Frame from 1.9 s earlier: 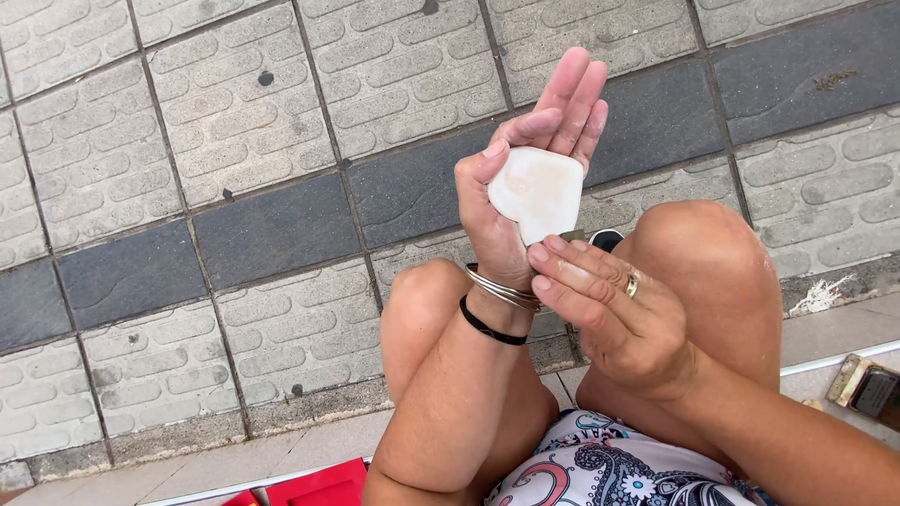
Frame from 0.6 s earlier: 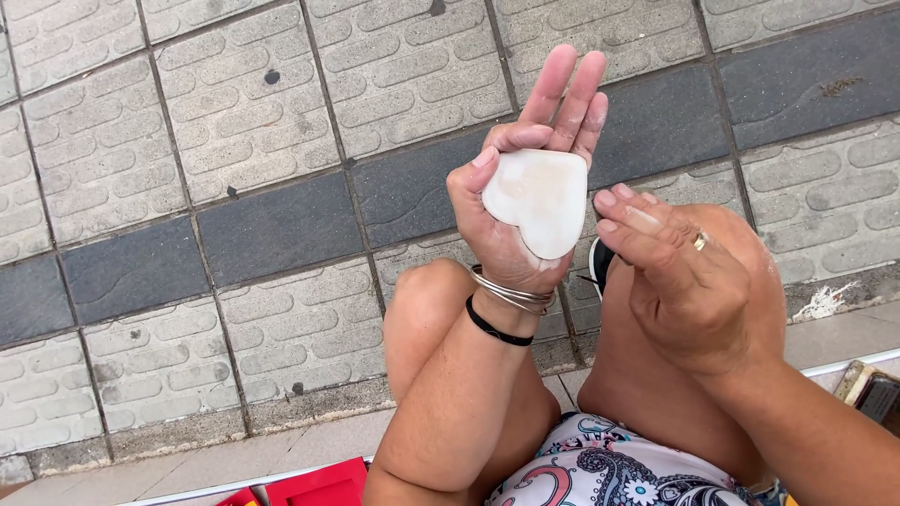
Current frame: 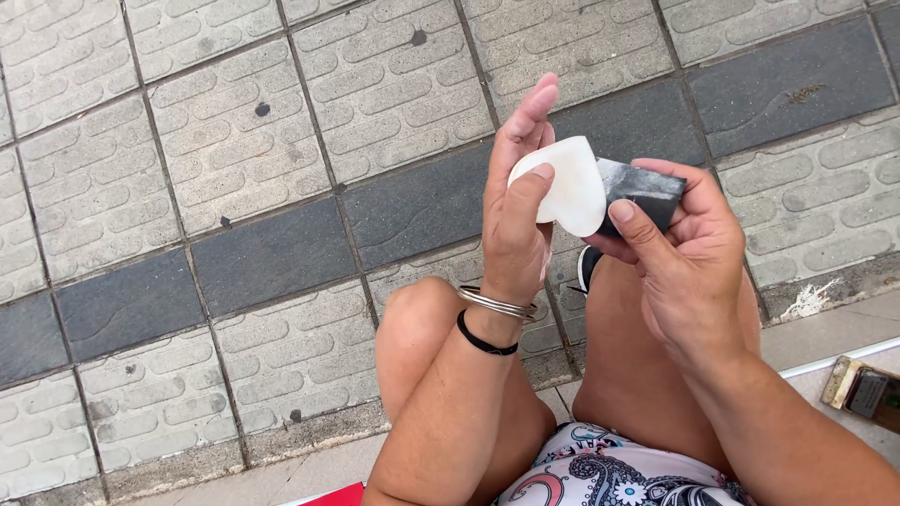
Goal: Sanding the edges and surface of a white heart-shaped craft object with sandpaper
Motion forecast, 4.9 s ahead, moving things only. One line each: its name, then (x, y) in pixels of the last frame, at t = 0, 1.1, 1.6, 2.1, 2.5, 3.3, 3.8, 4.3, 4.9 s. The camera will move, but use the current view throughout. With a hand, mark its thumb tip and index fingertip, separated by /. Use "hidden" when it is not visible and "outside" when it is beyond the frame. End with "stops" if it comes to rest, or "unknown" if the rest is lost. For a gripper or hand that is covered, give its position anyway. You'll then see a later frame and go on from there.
white heart-shaped craft piece: (562, 184) (549, 148) (564, 160) (567, 169) (581, 179) (592, 184) (579, 186) (588, 189) (587, 190)
dark sandpaper piece: (641, 197) (657, 188) (621, 183) (631, 204) (664, 200) (636, 224) (660, 217) (637, 226) (665, 208)
left hand: (548, 169)/(552, 95) (535, 146)/(535, 130) (557, 149)/(556, 180) (555, 157)/(549, 193) (570, 164)/(571, 194) (580, 172)/(573, 200) (566, 171)/(565, 202) (576, 177)/(569, 204) (579, 176)/(569, 208)
right hand: (618, 207)/(641, 169) (637, 183)/(641, 154) (641, 208)/(603, 196) (620, 248)/(592, 242) (649, 242)/(623, 232) (609, 270)/(594, 268) (654, 265)/(622, 258) (615, 275)/(594, 271) (648, 266)/(621, 258)

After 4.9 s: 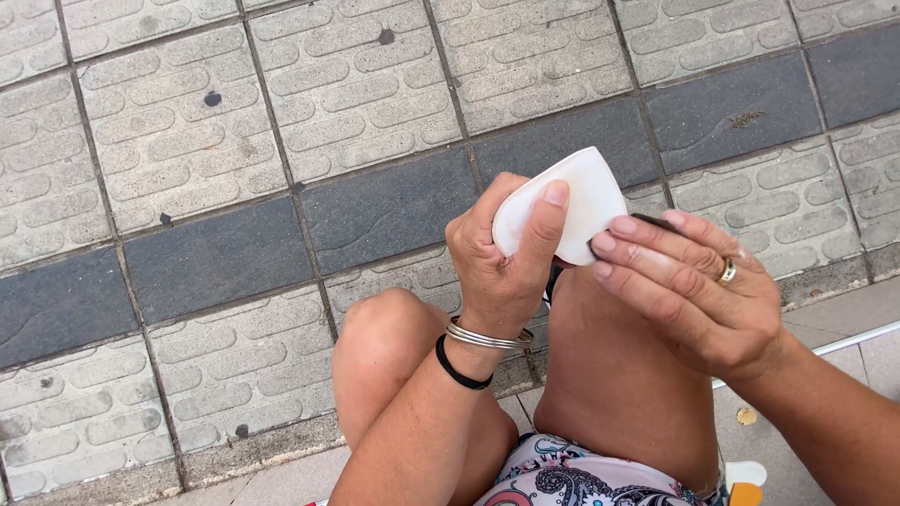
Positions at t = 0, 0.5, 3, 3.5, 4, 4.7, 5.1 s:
white heart-shaped craft piece: (565, 205) (566, 207) hidden hidden (477, 193) (488, 200) (501, 197)
dark sandpaper piece: (641, 228) (650, 237) hidden hidden (519, 223) (547, 233) (575, 220)
left hand: (558, 191)/(546, 223) (558, 193)/(548, 221) (444, 276)/(445, 285) unknown

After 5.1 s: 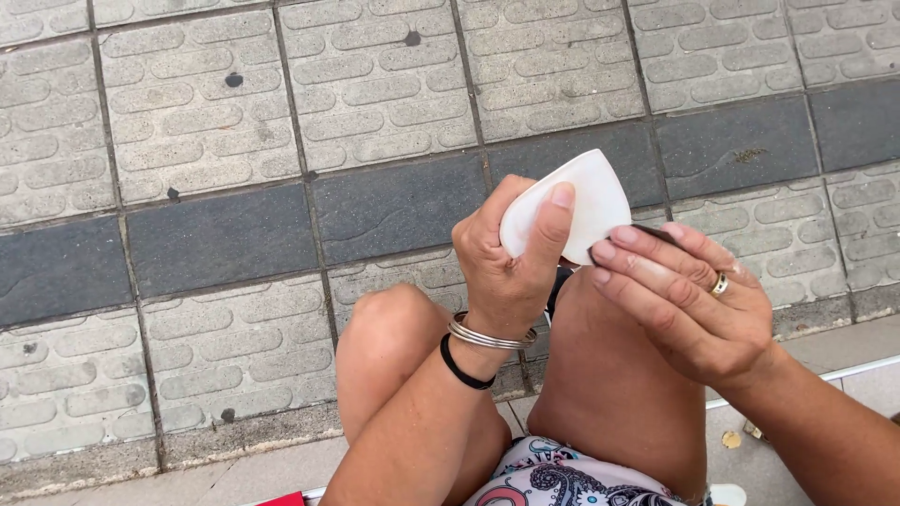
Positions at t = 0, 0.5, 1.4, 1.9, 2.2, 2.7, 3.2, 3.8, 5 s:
white heart-shaped craft piece: (571, 207) (578, 206) (590, 210) (591, 210) (592, 209) (591, 211) (602, 224) (609, 233) (622, 195)
dark sandpaper piece: (641, 236) (638, 237) (677, 215) (657, 245) (644, 241) (686, 206) (718, 272) (707, 243) (668, 246)
left hand: (563, 194)/(554, 220) (569, 190)/(556, 221) (585, 195)/(570, 222) (584, 194)/(570, 224) (586, 190)/(565, 225) (589, 197)/(573, 223) (591, 211)/(576, 233) (602, 219)/(581, 241) (615, 207)/(587, 184)
right hand: (630, 288)/(596, 274) (612, 289)/(589, 278) (669, 267)/(625, 254) (629, 293)/(609, 285) (612, 290)/(594, 286) (675, 264)/(632, 246) (721, 280)/(715, 268) (705, 247)/(692, 223) (659, 231)/(664, 212)

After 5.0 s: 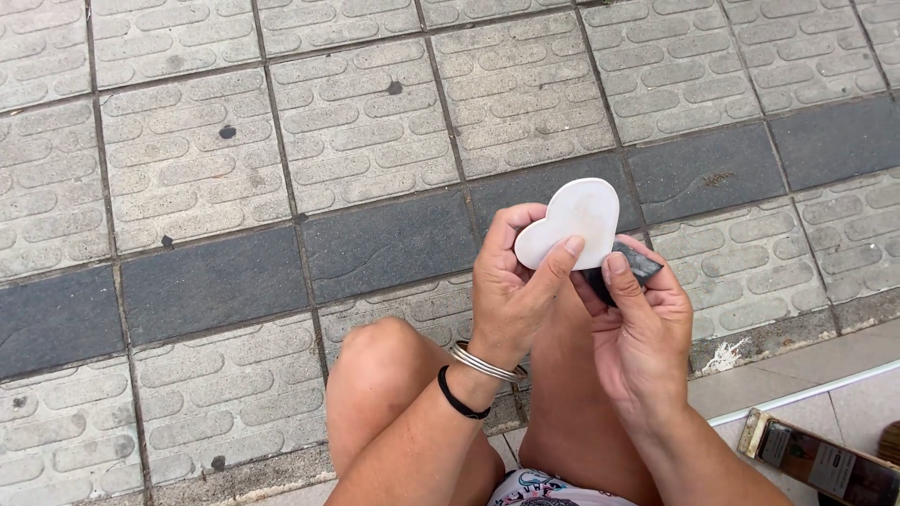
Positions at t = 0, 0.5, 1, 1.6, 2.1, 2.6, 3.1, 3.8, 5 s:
white heart-shaped craft piece: (572, 228) (579, 224) (602, 236) (598, 237) (606, 244) (604, 244) (604, 243) (602, 243) (611, 250)
dark sandpaper piece: (623, 271) (622, 221) (635, 204) (635, 211) (654, 200) (658, 205) (644, 211) (641, 216) (661, 208)
left hand: (567, 239)/(541, 219) (569, 249)/(565, 205) (588, 260)/(591, 211) (587, 261)/(595, 215) (589, 266)/(596, 219) (588, 268)/(597, 221) (589, 268)/(595, 221) (589, 268)/(595, 220) (597, 274)/(602, 226)
right hand: (613, 259)/(617, 240) (618, 256)/(586, 237) (630, 255)/(595, 229) (629, 266)/(596, 245) (670, 241)/(619, 227) (666, 249)/(620, 234) (626, 262)/(601, 242) (629, 273)/(600, 250) (659, 268)/(617, 240)

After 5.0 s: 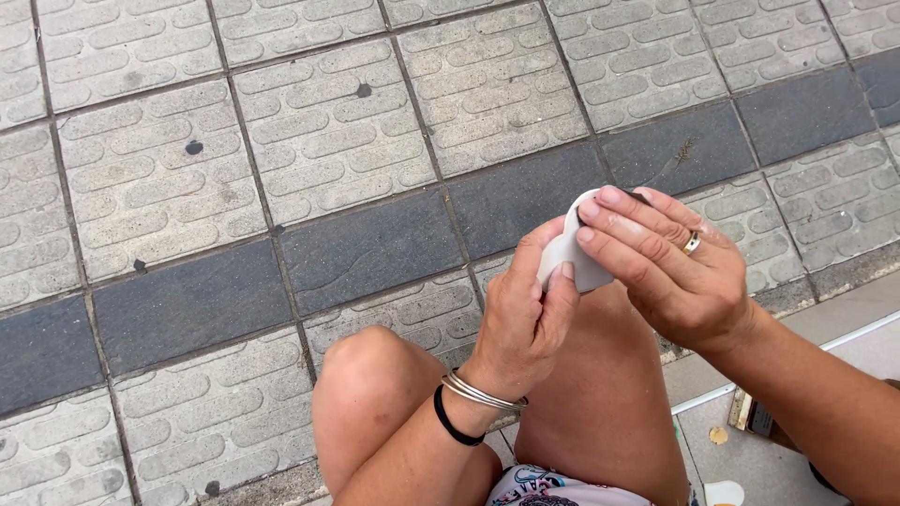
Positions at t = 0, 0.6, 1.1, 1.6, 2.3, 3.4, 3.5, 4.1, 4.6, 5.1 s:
white heart-shaped craft piece: (577, 246) (576, 247) (585, 250) (576, 244) (577, 250) (567, 242) (570, 252) (556, 232) (552, 226) (545, 224)
dark sandpaper piece: (619, 202) (614, 211) (638, 197) (623, 225) (629, 199) (619, 212) (621, 189) (616, 215) (645, 245) (646, 270)
left hand: (564, 271)/(567, 223) (562, 273)/(567, 225) (571, 274)/(573, 229) (564, 273)/(567, 227) (563, 273)/(565, 229) (553, 268)/(553, 223) (557, 271)/(562, 225) (537, 256)/(537, 215) (531, 253)/(529, 210) (522, 253)/(515, 211)
right hand: (621, 262)/(580, 236) (617, 268)/(575, 243) (644, 249)/(600, 227) (615, 277)/(590, 256) (633, 252)/(590, 230) (614, 264)/(585, 245) (627, 250)/(581, 226) (622, 270)/(585, 250) (642, 243)/(637, 234) (641, 263)/(637, 251)

